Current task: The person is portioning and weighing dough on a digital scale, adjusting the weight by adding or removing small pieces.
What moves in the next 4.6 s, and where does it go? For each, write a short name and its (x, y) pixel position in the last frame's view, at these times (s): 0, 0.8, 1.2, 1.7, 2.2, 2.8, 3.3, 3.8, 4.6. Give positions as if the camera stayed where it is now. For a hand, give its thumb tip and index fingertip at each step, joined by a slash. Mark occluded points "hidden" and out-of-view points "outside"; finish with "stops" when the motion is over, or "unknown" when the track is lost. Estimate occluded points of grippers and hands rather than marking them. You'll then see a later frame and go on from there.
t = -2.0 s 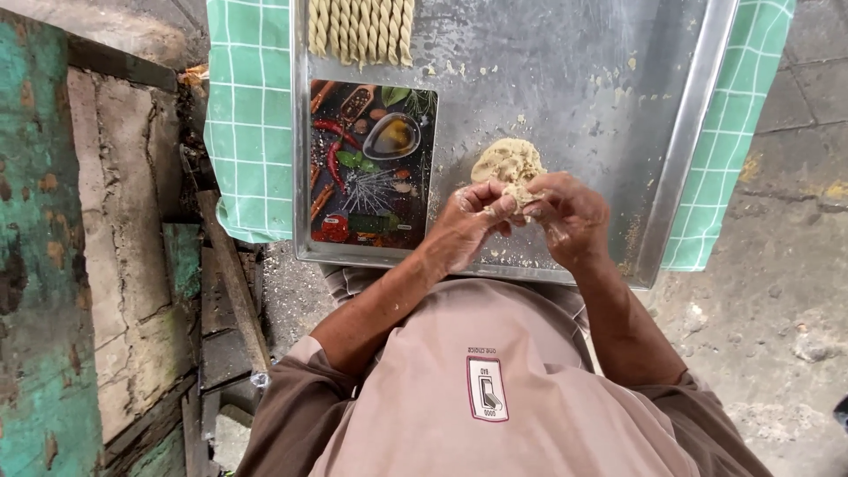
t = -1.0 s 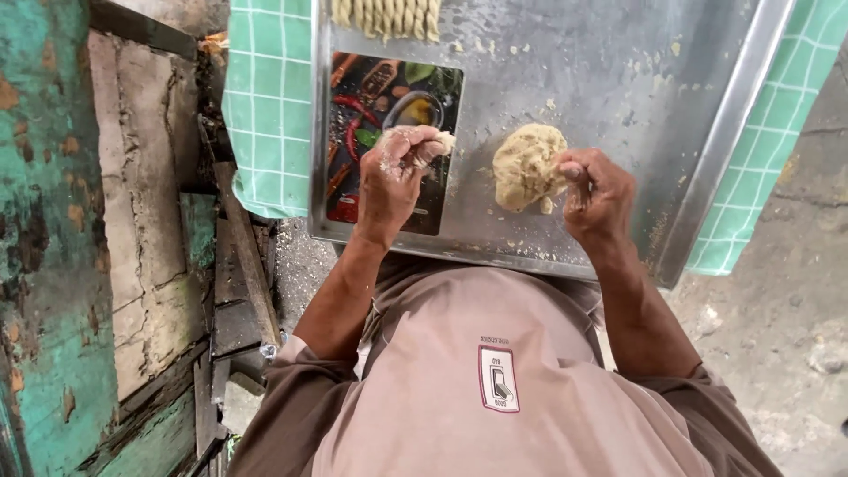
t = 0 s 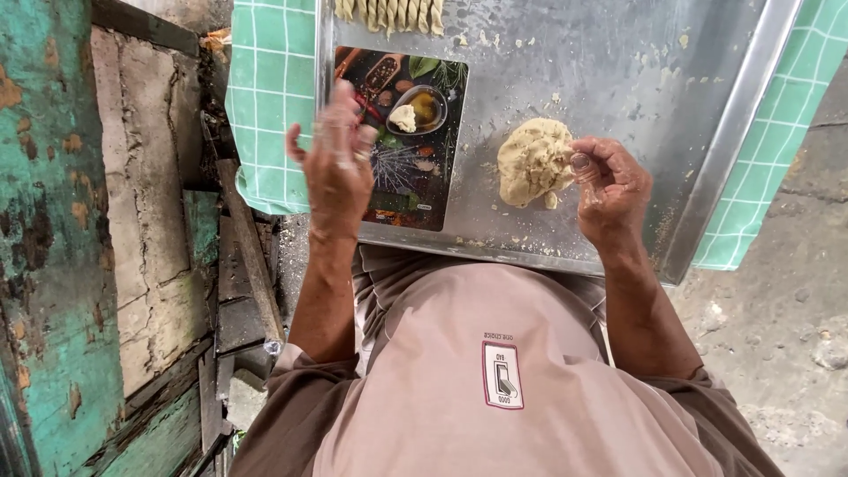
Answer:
small piece of pale dough: (403, 118) (403, 118) (403, 118) (403, 118) (406, 119) (390, 107) (386, 94) (386, 94) (483, 167)
left hand: (370, 127)/(345, 89) (330, 139)/(307, 97) (479, 197)/(480, 172) (480, 190)/(482, 185) (408, 125)/(400, 111) (370, 115)/(372, 94) (286, 135)/(266, 83) (347, 104)/(342, 76) (476, 181)/(479, 167)
right hand: (577, 154)/(572, 146) (573, 156)/(569, 149) (522, 192)/(521, 184) (516, 191)/(522, 185) (549, 164)/(548, 164) (567, 161)/(560, 154) (601, 149)/(599, 141) (599, 146)/(595, 139) (498, 181)/(502, 164)

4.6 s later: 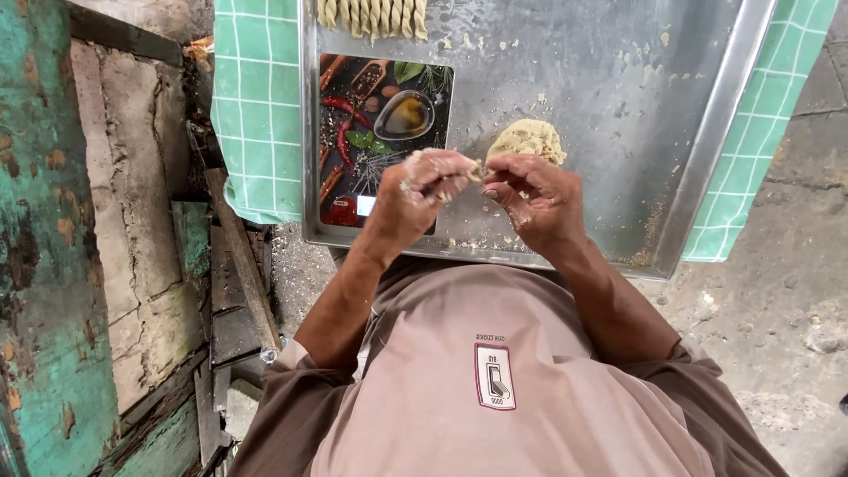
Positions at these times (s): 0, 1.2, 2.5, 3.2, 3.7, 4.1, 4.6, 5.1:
small piece of pale dough: (472, 168) (386, 117) (372, 117) (495, 196) (519, 220) (529, 196) (521, 212) (520, 189)
left hand: (466, 182)/(468, 168) (381, 122)/(375, 109) (343, 117)/(337, 85) (496, 210)/(494, 196) (511, 230)/(500, 225) (520, 211)/(520, 195) (520, 202)/(518, 208) (519, 197)/(519, 187)
right hand: (488, 182)/(490, 164) (533, 163)/(538, 157) (601, 141)/(604, 137) (496, 204)/(497, 193) (523, 237)/(518, 211) (530, 200)/(536, 180) (505, 225)/(516, 192) (524, 202)/(527, 180)

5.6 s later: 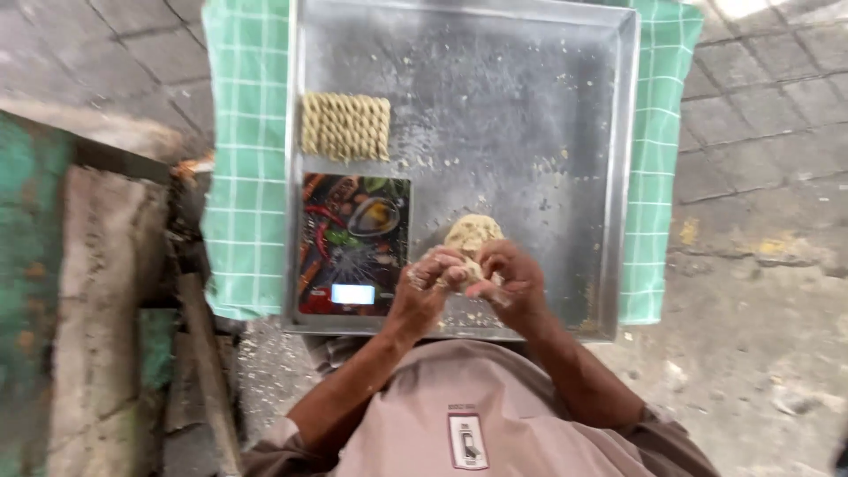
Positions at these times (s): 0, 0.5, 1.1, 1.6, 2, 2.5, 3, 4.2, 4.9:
small piece of pale dough: (472, 272) (472, 264) (479, 272) (470, 265) (474, 270) (460, 254) (468, 253) (466, 263) (480, 252)
left hand: (467, 270)/(470, 277) (467, 268)/(467, 283) (473, 267)/(474, 283) (475, 263)/(471, 255) (466, 268)/(472, 270) (462, 254)/(456, 247) (467, 263)/(465, 243) (463, 248)/(462, 243) (472, 246)/(480, 251)
right hand: (465, 289)/(477, 271) (471, 276)/(471, 250) (471, 287)/(480, 254) (472, 269)/(473, 252) (476, 276)/(479, 258) (460, 270)/(470, 242) (475, 256)/(477, 246) (471, 255)/(471, 240) (481, 249)/(479, 239)

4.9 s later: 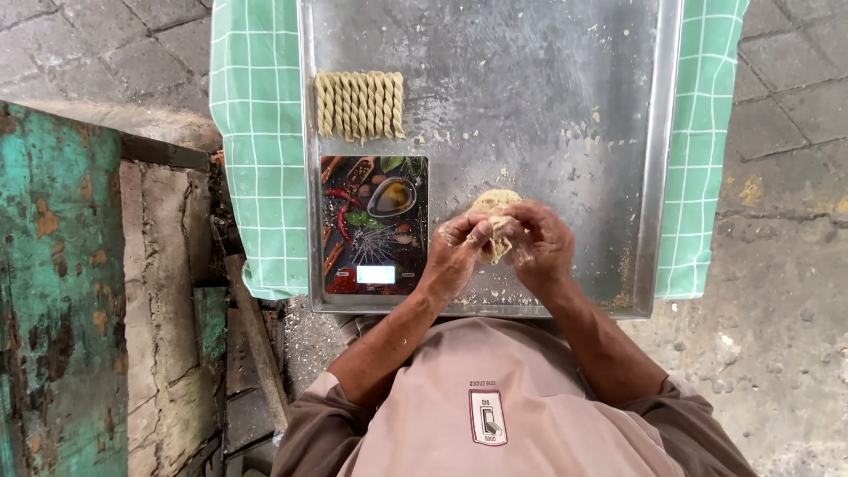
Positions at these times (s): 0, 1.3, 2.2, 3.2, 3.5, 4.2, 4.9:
left hand: (491, 225)/(501, 229) (500, 227)/(497, 220) (499, 230)/(495, 235) (499, 225)/(497, 238) (490, 221)/(497, 220) (496, 221)/(500, 227) (505, 219)/(503, 209)
right hand: (501, 227)/(499, 216) (513, 229)/(513, 214) (507, 228)/(507, 217) (502, 246)/(502, 221) (501, 226)/(503, 216) (499, 237)/(520, 218) (510, 228)/(514, 210)

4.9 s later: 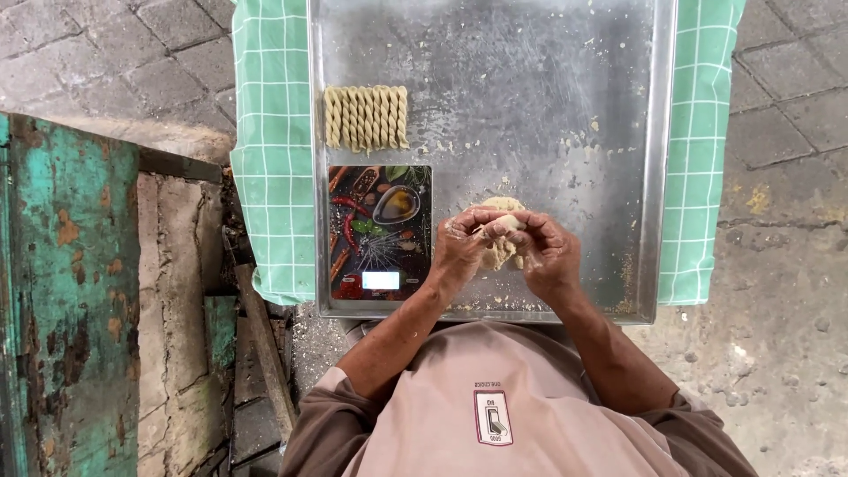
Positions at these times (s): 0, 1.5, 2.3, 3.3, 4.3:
left hand: (508, 227)/(506, 217) (505, 224)/(507, 218) (510, 229)/(513, 217) (494, 224)/(500, 234) (508, 232)/(506, 224)

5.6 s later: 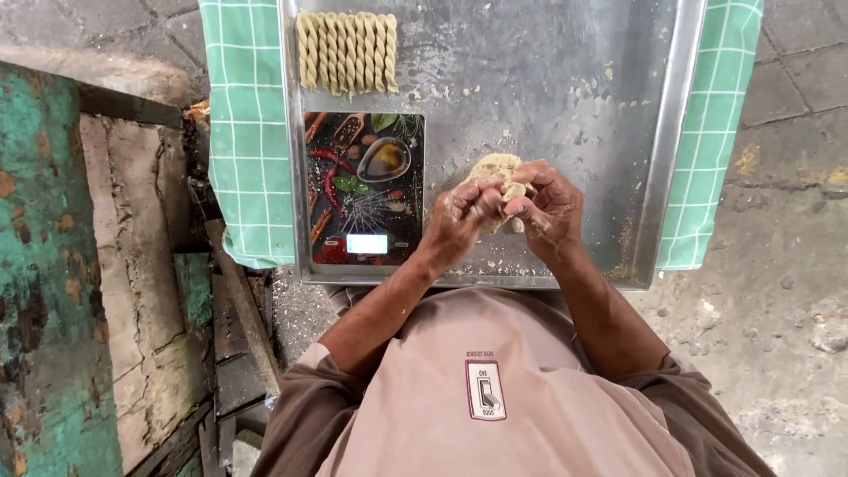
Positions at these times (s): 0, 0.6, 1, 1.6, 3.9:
left hand: (497, 193)/(504, 186) (506, 201)/(506, 207) (509, 198)/(509, 183) (501, 201)/(551, 201) (415, 228)/(462, 128)
right hand: (509, 203)/(516, 178) (522, 193)/(513, 182) (527, 182)/(524, 181) (537, 207)/(555, 134) (499, 282)/(561, 126)

